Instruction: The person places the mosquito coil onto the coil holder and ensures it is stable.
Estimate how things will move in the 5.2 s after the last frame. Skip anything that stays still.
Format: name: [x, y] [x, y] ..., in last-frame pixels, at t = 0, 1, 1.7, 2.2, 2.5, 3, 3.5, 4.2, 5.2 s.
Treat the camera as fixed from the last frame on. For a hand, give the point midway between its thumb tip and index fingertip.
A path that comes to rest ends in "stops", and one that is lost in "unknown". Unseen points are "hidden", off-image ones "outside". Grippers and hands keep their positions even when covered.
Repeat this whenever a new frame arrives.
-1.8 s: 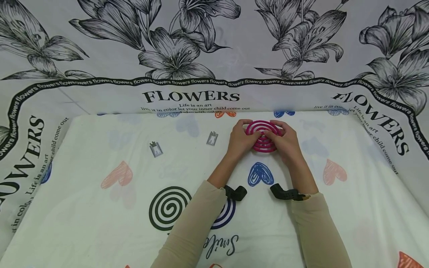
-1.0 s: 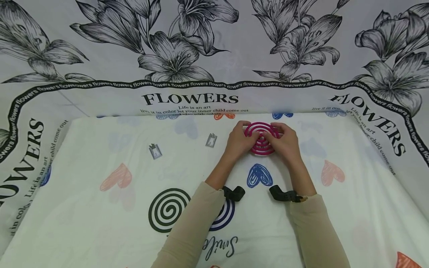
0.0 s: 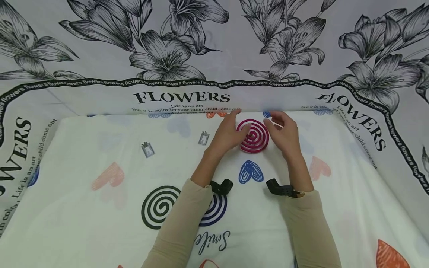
purple mosquito coil: [207, 205] [207, 205] [207, 205] [207, 205] [207, 205] [204, 203] [205, 201] [205, 202] [207, 197]
left hand: [240, 118] [213, 153] [187, 182] [187, 198] [189, 206] [191, 208] [188, 204] [191, 205] [192, 199]
right hand: [262, 116] [250, 137] [224, 172] [210, 194] [207, 200] [211, 203] [210, 202] [208, 203] [211, 197]

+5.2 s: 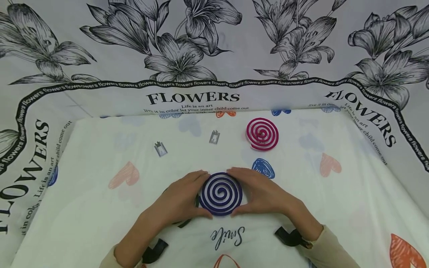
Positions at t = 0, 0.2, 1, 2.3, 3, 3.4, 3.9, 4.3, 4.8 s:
purple mosquito coil: [221, 194] [222, 188] [218, 164] [217, 134] [213, 127] [213, 128] [215, 128] [217, 128] [218, 131]
left hand: [207, 196] [207, 191] [203, 168] [201, 131] [196, 123] [195, 123] [198, 122] [201, 123] [204, 124]
right hand: [225, 194] [225, 189] [223, 166] [220, 134] [213, 120] [214, 119] [215, 118] [216, 118] [220, 121]

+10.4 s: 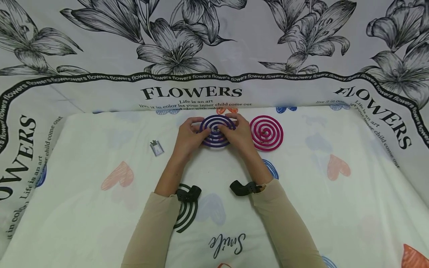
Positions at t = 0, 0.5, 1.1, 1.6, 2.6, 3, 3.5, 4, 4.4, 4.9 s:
left hand: [202, 125] [202, 126] [202, 125] [202, 124] [197, 119] [200, 120] [198, 130] [183, 155] [173, 168] [167, 178]
right hand: [218, 120] [218, 121] [218, 121] [218, 120] [218, 117] [219, 115] [219, 128] [196, 150] [189, 159] [184, 170]

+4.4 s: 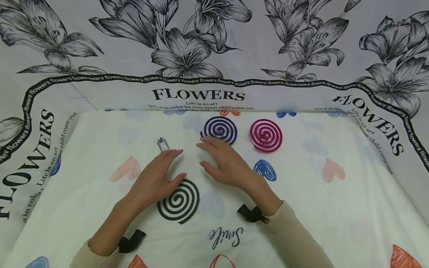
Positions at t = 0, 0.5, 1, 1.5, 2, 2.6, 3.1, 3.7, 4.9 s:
dark green mosquito coil: [178, 201] [178, 201] [178, 201] [178, 201] [178, 201] [176, 203] [179, 205] [179, 205] [176, 184]
left hand: [178, 164] [172, 172] [168, 180] [160, 192] [160, 205] [160, 210] [165, 212] [165, 212] [164, 189]
right hand: [193, 155] [188, 165] [182, 176] [180, 186] [185, 190] [185, 197] unknown

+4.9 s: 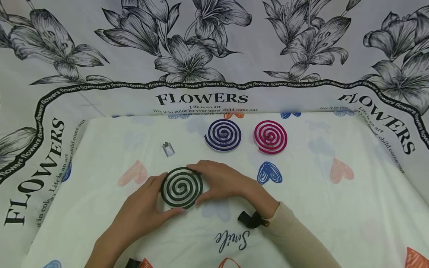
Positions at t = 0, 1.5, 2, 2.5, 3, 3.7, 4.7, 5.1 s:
dark green mosquito coil: [182, 188] [178, 139] [174, 137] [167, 133] [166, 135] [165, 138] [166, 140] [165, 142]
left hand: [170, 193] [168, 145] [163, 142] [159, 139] [151, 133] [149, 137] stops
right hand: [186, 186] [179, 137] [173, 127] [167, 122] [164, 123] [163, 127] [162, 129] [162, 131]

